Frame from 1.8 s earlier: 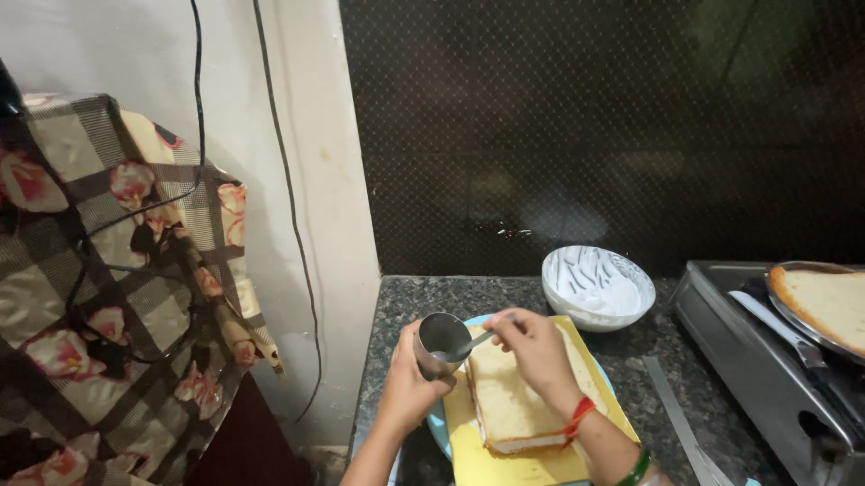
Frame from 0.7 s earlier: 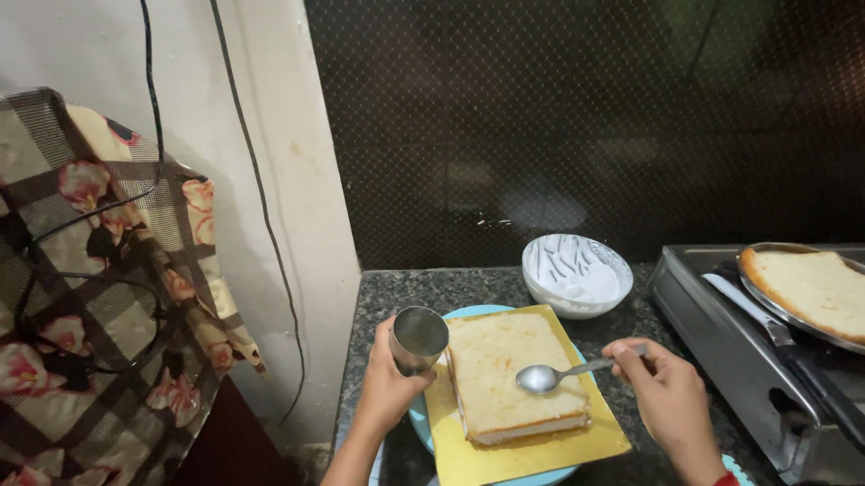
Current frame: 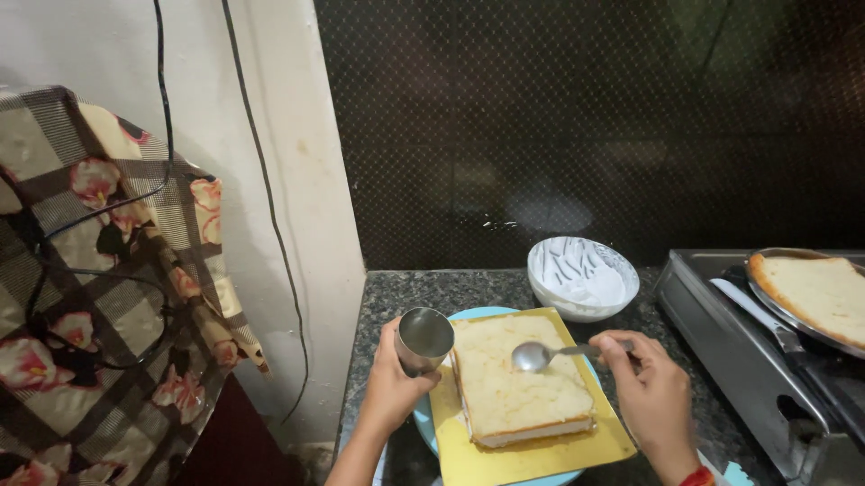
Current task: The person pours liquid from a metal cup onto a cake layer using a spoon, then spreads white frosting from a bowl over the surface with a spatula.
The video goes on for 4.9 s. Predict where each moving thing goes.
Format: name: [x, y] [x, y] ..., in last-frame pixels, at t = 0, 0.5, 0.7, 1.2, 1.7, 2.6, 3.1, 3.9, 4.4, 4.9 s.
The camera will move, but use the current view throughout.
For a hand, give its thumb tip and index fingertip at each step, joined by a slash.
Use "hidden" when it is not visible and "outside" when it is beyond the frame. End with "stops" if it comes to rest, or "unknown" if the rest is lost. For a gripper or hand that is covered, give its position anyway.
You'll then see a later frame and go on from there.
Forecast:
steel cup: [423, 340] [423, 340] [423, 341] [422, 340] [423, 339] [424, 337] [420, 335] [401, 331] [506, 327] [478, 330]
metal spoon: [565, 351] [534, 337] [502, 312] [458, 332] [533, 356] [615, 396] [632, 401] [621, 338] [527, 330] [569, 316]
left hand: [438, 377]/[409, 317] [436, 376]/[408, 318] [436, 378]/[406, 317] [434, 378]/[406, 318] [436, 376]/[407, 319] [435, 373]/[410, 316] [433, 372]/[407, 314] [429, 359]/[383, 316] [514, 367]/[488, 299] [486, 375]/[454, 298]
right hand: [604, 342]/[598, 342] [573, 329]/[569, 326] [553, 303]/[547, 300] [489, 307]/[479, 318] [575, 330]/[565, 336] [664, 373]/[653, 379] [682, 381]/[670, 384] [681, 318]/[665, 322] [533, 309]/[529, 307] [635, 281]/[614, 292]

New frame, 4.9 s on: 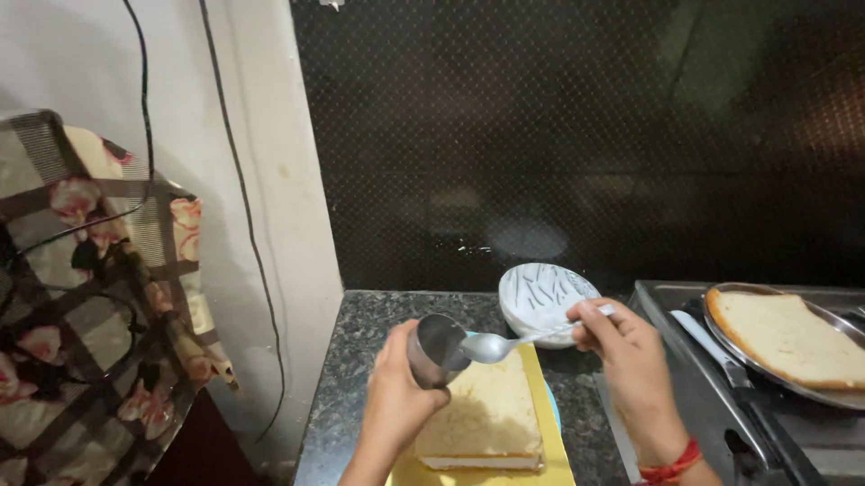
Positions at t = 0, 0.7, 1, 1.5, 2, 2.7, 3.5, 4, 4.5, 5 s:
steel cup: [438, 350] [406, 341] [406, 344] [411, 347] [468, 361] [420, 352] stops
metal spoon: [527, 339] [546, 380] [539, 391] [537, 370] [494, 355] [560, 350] [537, 338] [548, 337] [563, 355] [558, 351]
left hand: [443, 395]/[416, 318] [419, 383]/[390, 320] [423, 383]/[388, 320] [423, 388]/[394, 326] [471, 408]/[450, 334] [429, 394]/[396, 326] [425, 399]/[391, 327] [425, 399]/[391, 328] [429, 400]/[396, 330] [430, 402]/[399, 331]
right hand: [589, 307]/[570, 316] [590, 358]/[578, 367] [577, 365]/[566, 377] [579, 357]/[571, 359] [507, 335]/[501, 344] [610, 325]/[595, 334] [571, 320]/[564, 327] [583, 319]/[576, 326] [601, 328]/[593, 337] [594, 331]/[588, 335]

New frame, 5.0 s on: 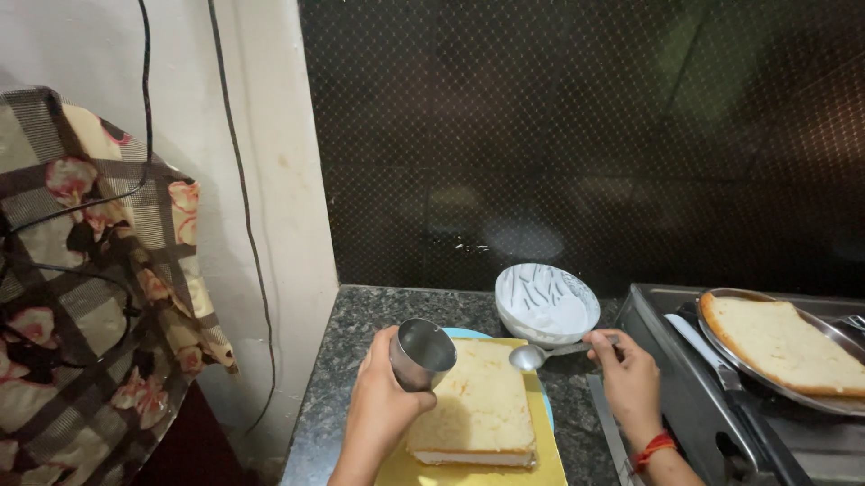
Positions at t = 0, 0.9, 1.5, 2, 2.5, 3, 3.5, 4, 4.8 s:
steel cup: [422, 354] [449, 359] [443, 360] [419, 352] [420, 355] [418, 357] [421, 357] [470, 368] [418, 356]
metal spoon: [558, 352] [504, 329] [524, 344] [574, 380] [579, 393] [561, 380] [552, 356] [509, 354] [566, 390]
left hand: [430, 399]/[400, 326] [453, 403]/[424, 325] [450, 406]/[421, 331] [428, 395]/[395, 325] [429, 397]/[398, 329] [427, 399]/[399, 330] [429, 400]/[398, 330] [473, 415]/[449, 335] [428, 399]/[393, 330]
right hand: [595, 333]/[588, 338] [561, 306]/[545, 313] [579, 317]/[562, 324] [620, 356]/[607, 363] [617, 362]/[606, 373] [602, 355]/[591, 364] [587, 343]/[579, 344] [530, 338]/[520, 342] [612, 359]/[599, 371]

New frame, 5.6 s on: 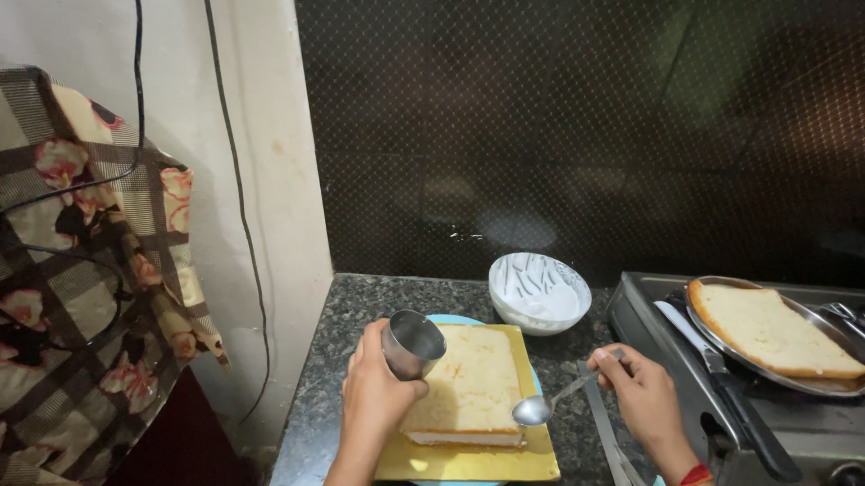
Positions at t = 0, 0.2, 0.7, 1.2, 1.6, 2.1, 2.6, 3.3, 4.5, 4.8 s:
steel cup: [412, 344] [412, 345] [414, 344] [463, 355] [443, 353] [401, 342] [402, 342] [400, 343] [457, 349] [437, 347]
metal spoon: [564, 393] [568, 392] [562, 377] [499, 339] [501, 338] [551, 382] [552, 380] [541, 373] [481, 332] [495, 334]
left hand: [420, 385]/[388, 318] [421, 385]/[387, 318] [422, 386]/[390, 319] [464, 399]/[441, 325] [447, 395]/[422, 324] [411, 383]/[377, 316] [411, 382]/[377, 316] [410, 383]/[377, 318] [459, 391]/[437, 323] [441, 386]/[415, 322]
right hand: [602, 355]/[592, 368] [604, 352]/[595, 366] [597, 341]/[587, 353] [518, 317]/[510, 324] [553, 305]/[539, 316] [597, 353]/[585, 362] [591, 349]/[581, 361] [581, 341]/[571, 353] [493, 318]/[488, 325] [544, 300]/[531, 312]

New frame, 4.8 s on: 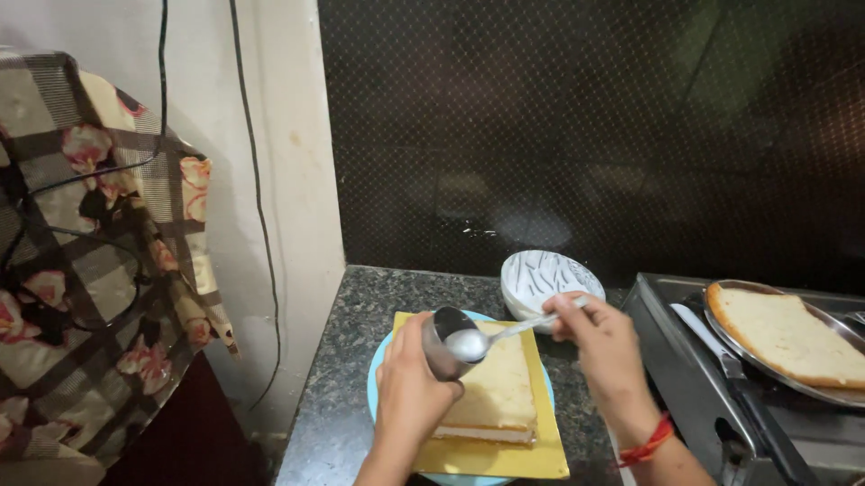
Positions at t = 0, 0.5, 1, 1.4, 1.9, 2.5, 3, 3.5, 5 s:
steel cup: [450, 343] [418, 336] [418, 337] [417, 337] [408, 336] [398, 335] [410, 340] [401, 344] [369, 343]
metal spoon: [508, 332] [555, 377] [578, 380] [576, 392] [546, 385] [495, 378] [485, 316] [449, 330] [489, 372]
left hand: [453, 382]/[429, 317] [427, 378]/[395, 310] [425, 378]/[391, 310] [424, 379]/[391, 310] [417, 375]/[384, 309] [408, 376]/[374, 311] [418, 382]/[385, 317] [407, 384]/[379, 321] [384, 381]/[350, 326]
right hand: [561, 300]/[546, 311] [600, 349]/[588, 360] [623, 350]/[612, 360] [618, 355]/[607, 367] [585, 347]/[574, 362] [525, 350]/[519, 358] [537, 297]/[525, 301] [491, 293]/[479, 306] [513, 333]/[510, 343]

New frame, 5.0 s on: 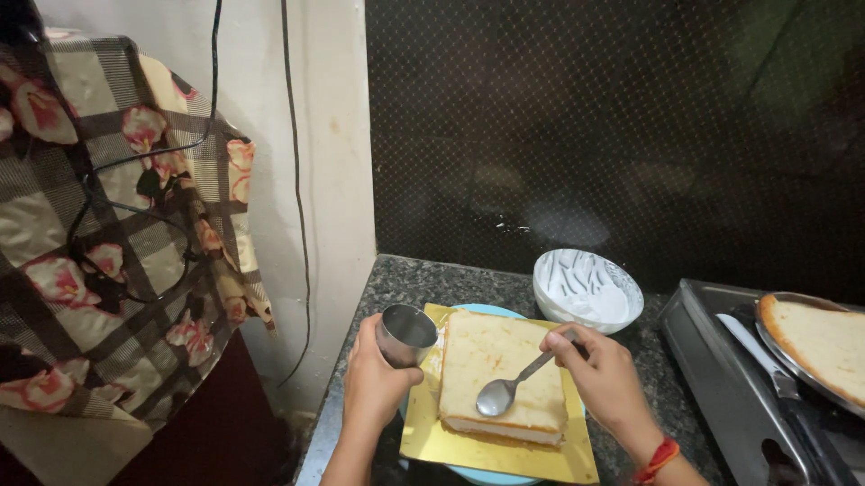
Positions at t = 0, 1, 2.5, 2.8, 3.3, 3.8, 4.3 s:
steel cup: [404, 335] [405, 335] [443, 340] [418, 329] [418, 330] [425, 331] [431, 332]
metal spoon: [524, 374] [512, 371] [505, 323] [525, 315] [514, 308] [576, 325] [594, 330]
left hand: [417, 375]/[386, 317] [418, 374]/[386, 316] [448, 379]/[422, 310] [428, 368]/[393, 301] [427, 369]/[393, 302] [436, 371]/[403, 304] [441, 375]/[408, 305]
right hand: [552, 337]/[547, 347] [536, 339]/[533, 348] [559, 293]/[543, 302] [573, 292]/[559, 300] [548, 294]/[540, 297] [615, 310]/[609, 314] [634, 316]/[628, 319]

